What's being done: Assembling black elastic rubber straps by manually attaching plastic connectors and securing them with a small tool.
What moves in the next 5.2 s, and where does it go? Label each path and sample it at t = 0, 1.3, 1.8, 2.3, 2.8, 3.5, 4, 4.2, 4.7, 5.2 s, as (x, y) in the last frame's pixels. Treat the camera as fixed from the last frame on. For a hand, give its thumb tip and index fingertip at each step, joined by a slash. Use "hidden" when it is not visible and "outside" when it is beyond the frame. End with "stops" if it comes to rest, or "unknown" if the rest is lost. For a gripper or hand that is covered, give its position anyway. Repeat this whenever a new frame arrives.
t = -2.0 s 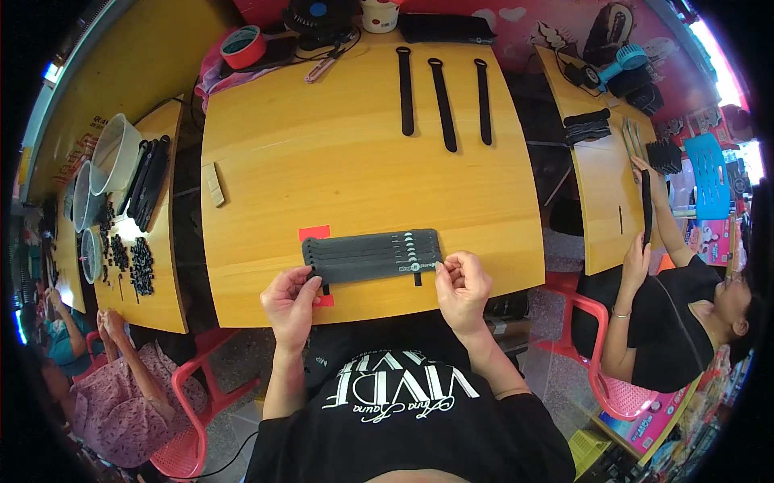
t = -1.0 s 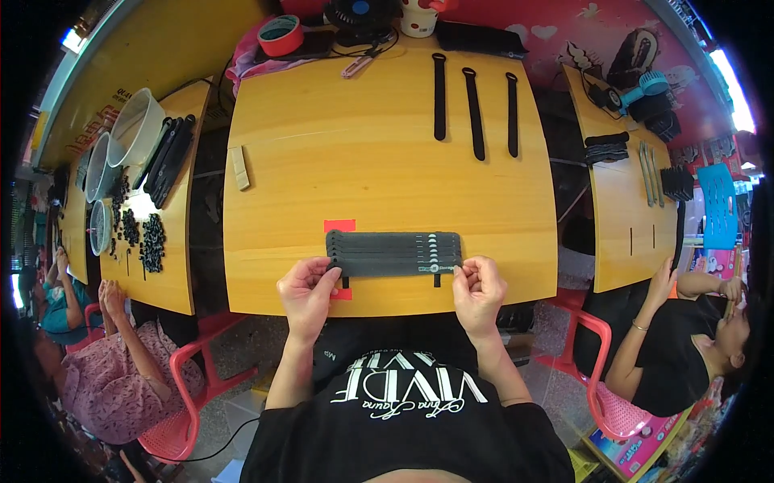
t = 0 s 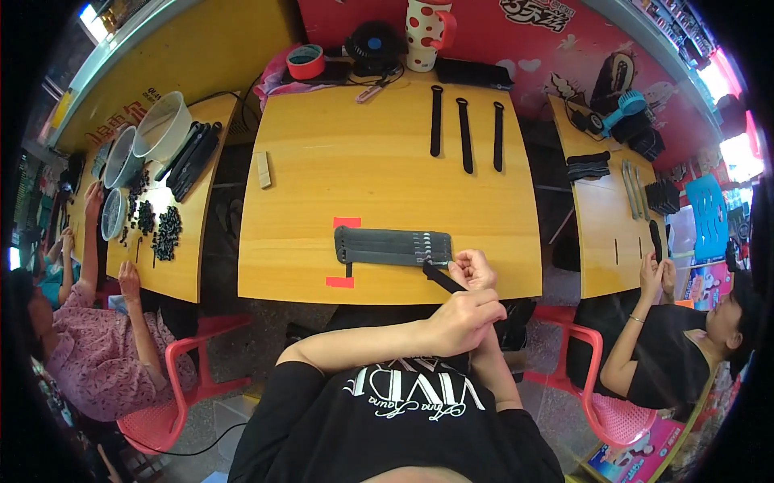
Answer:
black strap with white logo: (443, 279) (402, 282) (397, 272) (395, 272) (395, 271) (397, 269) stops
left hand: (493, 319)/(500, 316) (343, 281)/(341, 272) (339, 273)/(339, 264) (337, 271)/(335, 263) unknown
right hand: (450, 262)/(459, 254) (461, 280)/(464, 283) (457, 271)/(459, 269) (455, 270)/(463, 264) (455, 269)/(462, 263) (460, 270)/(466, 264) (458, 269)/(465, 263) (459, 269)/(465, 263) (459, 267)/(466, 262) (457, 260)/(467, 253)

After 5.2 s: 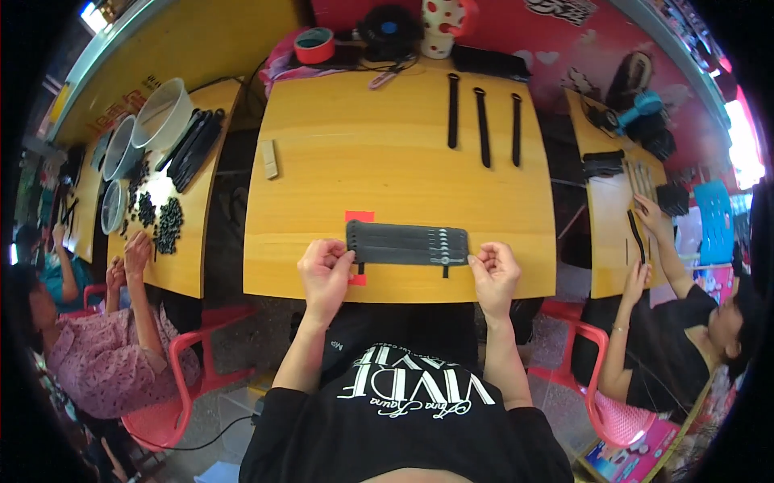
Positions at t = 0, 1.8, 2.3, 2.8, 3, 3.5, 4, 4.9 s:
black strap with white logo: (453, 110) (422, 163) (409, 191) (288, 207) (409, 241) (408, 354) (418, 329) (412, 270)
left hand: (349, 255)/(343, 251) (411, 190)/(413, 183) (393, 226)/(396, 221) (342, 287)/(339, 279) (413, 305)/(413, 299) (409, 307)/(437, 297) (380, 311)/(379, 287) (350, 273)/(348, 263)
right hand: (471, 256)/(481, 249) (479, 257)/(481, 256) (424, 169)/(429, 143) (439, 174)/(440, 155) (424, 289)/(411, 277) (428, 379)/(434, 375) (465, 346)/(461, 348) (469, 276)/(472, 271)

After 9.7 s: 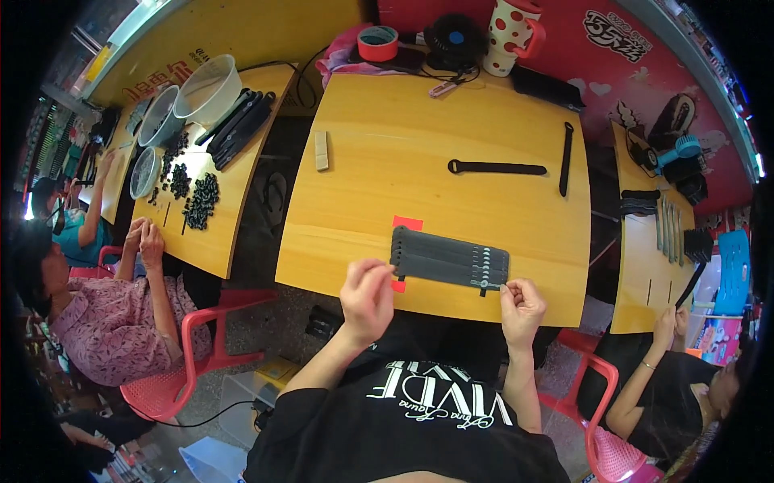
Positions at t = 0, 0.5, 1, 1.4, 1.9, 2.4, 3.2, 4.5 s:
black strap with white logo: (498, 168) (498, 168) (498, 168) (503, 171) (470, 328) (463, 307) (449, 285) (445, 284)
left hand: (383, 272)/(381, 261) (398, 285)/(398, 271) (433, 208)/(431, 199) (450, 168)/(457, 163) (441, 313)/(463, 310) (411, 305)/(417, 296) (393, 274)/(388, 264) (387, 273)/(383, 265)
right hand: (505, 287)/(508, 287) (506, 285)/(508, 284) (507, 287)/(509, 289) (513, 284)/(514, 286) (487, 339)/(501, 296) (513, 315)/(513, 313) (506, 297)/(511, 287) (499, 295)/(507, 288)

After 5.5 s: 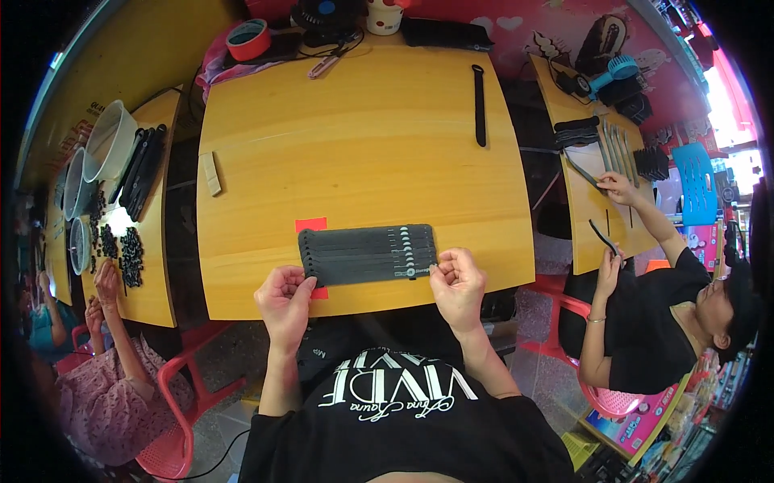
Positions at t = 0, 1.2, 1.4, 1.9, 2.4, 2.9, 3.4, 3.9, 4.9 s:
black strap with white logo: (480, 105) (480, 105) (480, 105) (480, 105) (480, 105) (480, 105) (466, 119) (450, 143) (377, 318)
left hand: (311, 280)/(303, 275) (310, 268)/(299, 263) (310, 268)/(301, 263) (318, 286)/(318, 275) (383, 275)/(384, 235) (412, 254)/(407, 203) (385, 264)/(388, 234) (382, 283)/(390, 265) (323, 309)/(328, 310)
right hand: (434, 266)/(442, 259) (436, 259)/(444, 257) (439, 257)/(443, 256) (432, 260)/(438, 264) (424, 260)/(429, 257) (435, 202)/(446, 186) (432, 160)/(438, 159) (452, 184)/(451, 174) (433, 307)/(431, 306)

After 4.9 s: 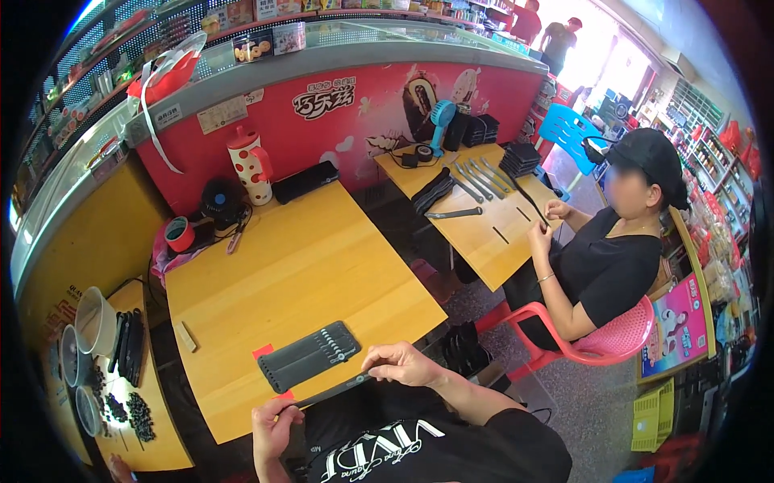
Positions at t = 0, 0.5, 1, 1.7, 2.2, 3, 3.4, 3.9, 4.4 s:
black strap with white logo: (327, 394) (327, 389) (332, 388) (325, 381) (321, 373) (317, 374) (314, 380) (319, 373) (320, 373)
left hand: (296, 409)/(299, 408) (287, 412)/(289, 409) (290, 410)/(291, 410) (288, 401)/(280, 396) (284, 393)/(277, 388) (275, 394)/(269, 392) (272, 399)/(267, 398) (281, 394)/(274, 390) unknown
right hand: (369, 374)/(368, 373) (367, 367)/(364, 363) (373, 363)/(373, 359) (377, 355)/(374, 352) (371, 346)/(370, 343) (361, 352)/(362, 348) (358, 359)/(359, 355) (367, 351)/(367, 348) (367, 349)/(368, 346)

